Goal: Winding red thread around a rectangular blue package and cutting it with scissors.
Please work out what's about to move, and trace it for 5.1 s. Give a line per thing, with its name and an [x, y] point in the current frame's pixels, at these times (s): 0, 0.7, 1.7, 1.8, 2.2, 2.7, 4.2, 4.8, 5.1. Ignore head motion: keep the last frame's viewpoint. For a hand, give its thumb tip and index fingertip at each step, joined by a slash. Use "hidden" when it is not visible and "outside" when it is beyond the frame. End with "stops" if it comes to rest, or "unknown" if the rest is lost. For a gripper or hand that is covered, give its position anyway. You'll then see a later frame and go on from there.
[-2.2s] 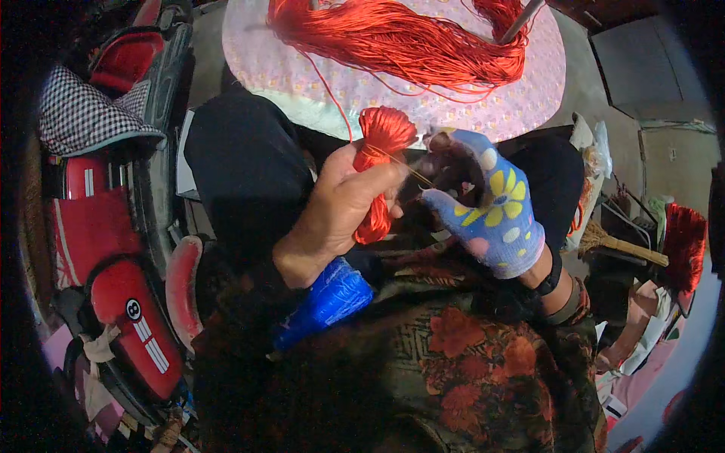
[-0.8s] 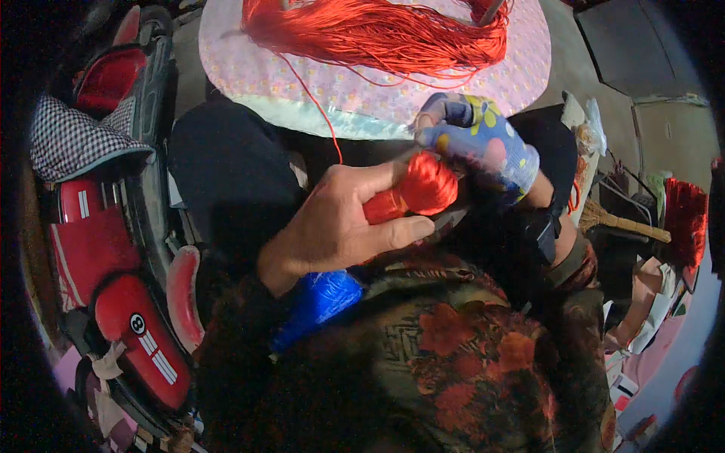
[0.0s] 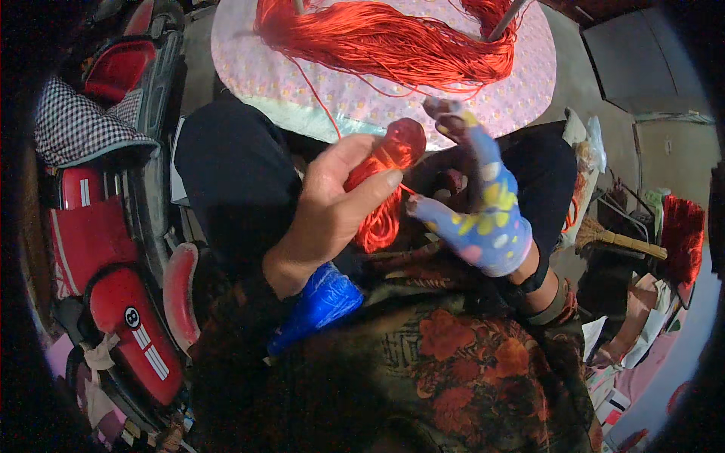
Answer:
small red thread bundle: [383, 181] [395, 206] [344, 186] [325, 186] [325, 178] [285, 175] [317, 217] [351, 254] [342, 230]
orange-handled scissors: [570, 213] [570, 213] [562, 209] [559, 200] [577, 223] [540, 217] [431, 209] [533, 202] [612, 182]
long red thread strand: [321, 104] [321, 104] [321, 104] [321, 104] [321, 104] [321, 104] hidden [356, 136] [363, 135]
left hand: [395, 171]/[394, 156] [400, 220]/[397, 171] [377, 170]/[386, 166] [372, 176]/[368, 160] [340, 151]/[348, 144] [270, 135]/[301, 127] [359, 211]/[344, 202] [404, 257]/[390, 247] [398, 244]/[380, 233]
right hand: [414, 215]/[446, 115] [461, 139]/[419, 129] [565, 205]/[566, 197] [558, 204]/[564, 201] [570, 213]/[576, 210] [535, 213]/[519, 198] [433, 249]/[394, 225] [510, 236]/[475, 243] [586, 181]/[596, 178]

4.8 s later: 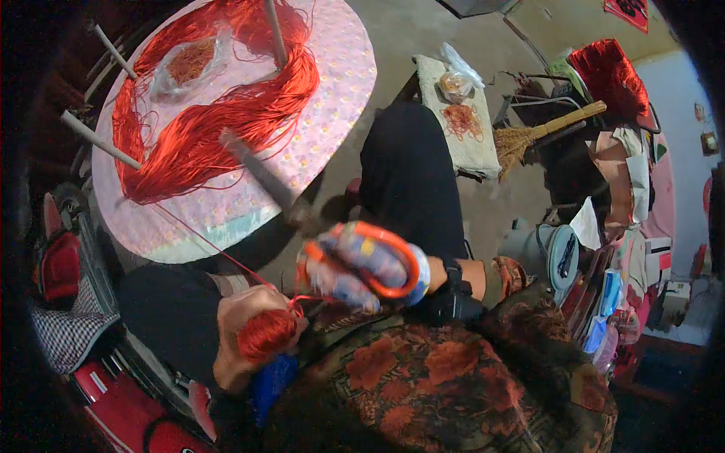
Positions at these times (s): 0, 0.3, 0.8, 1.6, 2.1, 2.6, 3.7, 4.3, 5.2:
small red thread bundle: [267, 334] [253, 320] [212, 319] [150, 342] [162, 352] [162, 352] hidden hidden hidden
orange-handled scissors: [317, 230] [461, 101] [465, 128] hidden hidden hidden hidden hidden [446, 168]
rectangular blue package: [273, 383] [273, 383] [273, 383] [273, 383] [273, 383] [273, 388] [274, 358] [270, 358] [163, 336]
long red thread strand: [215, 247] [223, 239] [193, 249] [271, 226] [248, 344] [296, 380] [276, 342] [272, 344] [171, 329]
left hand: [292, 319]/[273, 321] [284, 311]/[266, 312] [223, 319]/[218, 316] [130, 378]/[131, 362] [223, 408]/[170, 361] [271, 418]/[241, 400] [259, 383]/[239, 361] [247, 384]/[242, 362] [173, 368]/[160, 353]
right hand: [344, 258]/[330, 278] [449, 114]/[461, 101] [449, 115]/[452, 95] [292, 277]/[295, 254] [246, 369]/[232, 358] [298, 371]/[276, 368] [254, 342]/[241, 336] [251, 373]/[241, 349] [315, 322]/[298, 323]

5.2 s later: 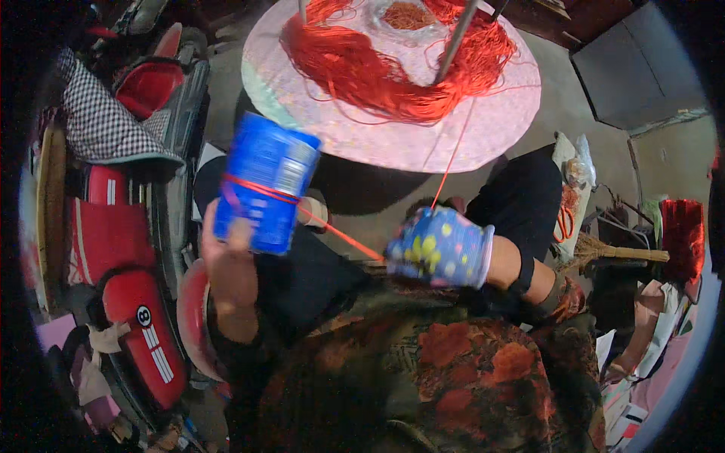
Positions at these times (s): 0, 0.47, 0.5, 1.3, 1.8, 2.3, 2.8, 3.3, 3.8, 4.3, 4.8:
rectangular blue package: [267, 185] [263, 214] [261, 193] [377, 275] [336, 225] [335, 220] [332, 198] [305, 183] [321, 198] [315, 187] [267, 226]
long red thread strand: [263, 190] [359, 209] [350, 213] [377, 273] [345, 215] [346, 213] [336, 198] [303, 187] [318, 199] [310, 196] [351, 193]
left hand: [257, 216]/[245, 197] [271, 261]/[259, 225] [261, 253]/[245, 220] [351, 295]/[352, 250] [326, 248]/[316, 213] [328, 244]/[313, 211] [318, 224]/[302, 196] [285, 210]/[279, 185] [298, 217]/[288, 193] [288, 207]/[293, 191] [274, 245]/[291, 199]
right hand: [411, 270]/[400, 261] [405, 229]/[400, 223] [406, 241]/[402, 236] [395, 222]/[391, 213] [385, 254]/[385, 246] [387, 262]/[390, 251] [389, 257]/[393, 245] [387, 258]/[388, 249] [392, 266]/[388, 258] [390, 252]/[385, 242] [401, 208]/[394, 207]

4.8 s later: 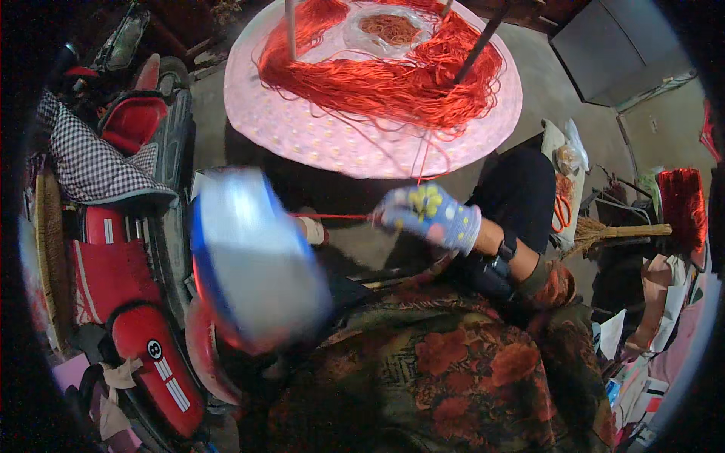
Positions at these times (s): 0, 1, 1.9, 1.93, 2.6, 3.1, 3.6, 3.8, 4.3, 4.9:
rectangular blue package: [256, 260] [360, 302] [339, 247] [350, 274] [373, 297] [344, 271] [275, 206] [367, 277] [362, 271] [348, 253]
long red thread strand: [334, 216] [330, 304] [345, 242] [361, 271] [369, 299] [352, 260] [272, 214] [367, 273] [367, 269] [358, 247]
left hand: [265, 279]/[276, 230] [320, 325]/[328, 267] [326, 266]/[313, 236] [331, 278]/[323, 245] [340, 306]/[346, 270] [329, 272]/[324, 249] [245, 226]/[241, 205] [336, 283]/[336, 250] [342, 277]/[338, 254] [336, 254]/[333, 242]
right hand: [386, 223]/[380, 222] [384, 236]/[379, 235] [385, 277]/[390, 267] [384, 271]/[388, 258] [379, 255]/[376, 239] [378, 280]/[381, 265] [410, 297]/[399, 293] [389, 236]/[375, 228] [378, 251]/[376, 240] [400, 256]/[395, 245]

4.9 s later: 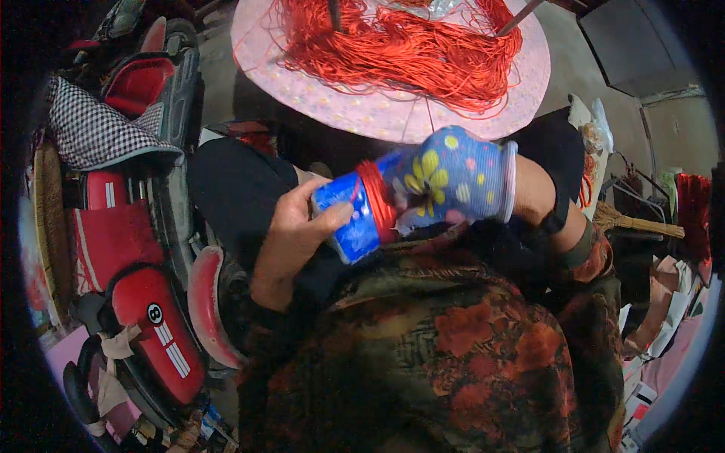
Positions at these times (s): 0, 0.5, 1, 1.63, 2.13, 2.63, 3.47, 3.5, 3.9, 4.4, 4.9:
rectangular blue package: [365, 208] [295, 164] [340, 278] [382, 292] [127, 264] [367, 275] [192, 353] [167, 332] [382, 242] [364, 201] [327, 162]
long red thread strand: [377, 202] [274, 206] [283, 271] [362, 282] [191, 267] [371, 277] [184, 299] [187, 259] [393, 235] [377, 198] [326, 159]
left hand: [351, 208]/[349, 195] [261, 187]/[287, 162] [293, 242]/[328, 203] [346, 264]/[361, 246] [156, 228]/[183, 227] [323, 282]/[330, 228] [203, 270]/[223, 194] [179, 252]/[206, 184] [348, 244]/[352, 208] [342, 219]/[337, 187] [303, 187]/[286, 154]
right hand: [423, 216]/[419, 203] [424, 205]/[415, 197] [417, 177]/[407, 172] [407, 155]/[408, 148] [432, 164]/[423, 163] [416, 185]/[408, 170] [436, 166]/[432, 158] [439, 169]/[436, 162] [451, 219]/[429, 199] [416, 234]/[417, 220] [423, 246]/[426, 239]

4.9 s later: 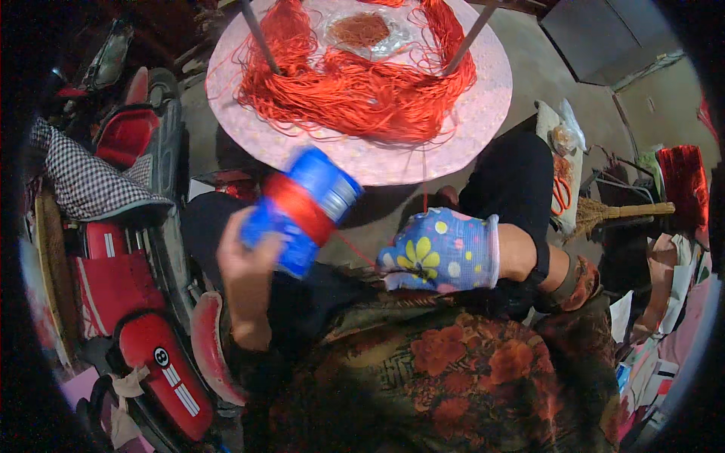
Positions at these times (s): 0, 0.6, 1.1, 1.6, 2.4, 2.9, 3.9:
rectangular blue package: [301, 211] [323, 232] [299, 212] [268, 212] [325, 224] [312, 215] [226, 218]
long red thread strand: [299, 208] [327, 227] [297, 212] [250, 249] [330, 218] [313, 211] [214, 266]
left hand: [281, 236]/[265, 206] [297, 243]/[293, 222] [273, 230]/[272, 211] [245, 235]/[250, 207] [307, 241]/[297, 218] [290, 235]/[279, 210] [216, 247]/[229, 214]
right hand: [397, 277]/[400, 270] [398, 288]/[389, 279] [406, 274]/[391, 266] [401, 251]/[399, 248] [390, 272]/[381, 262] [400, 278]/[390, 273] [396, 240]/[392, 238]

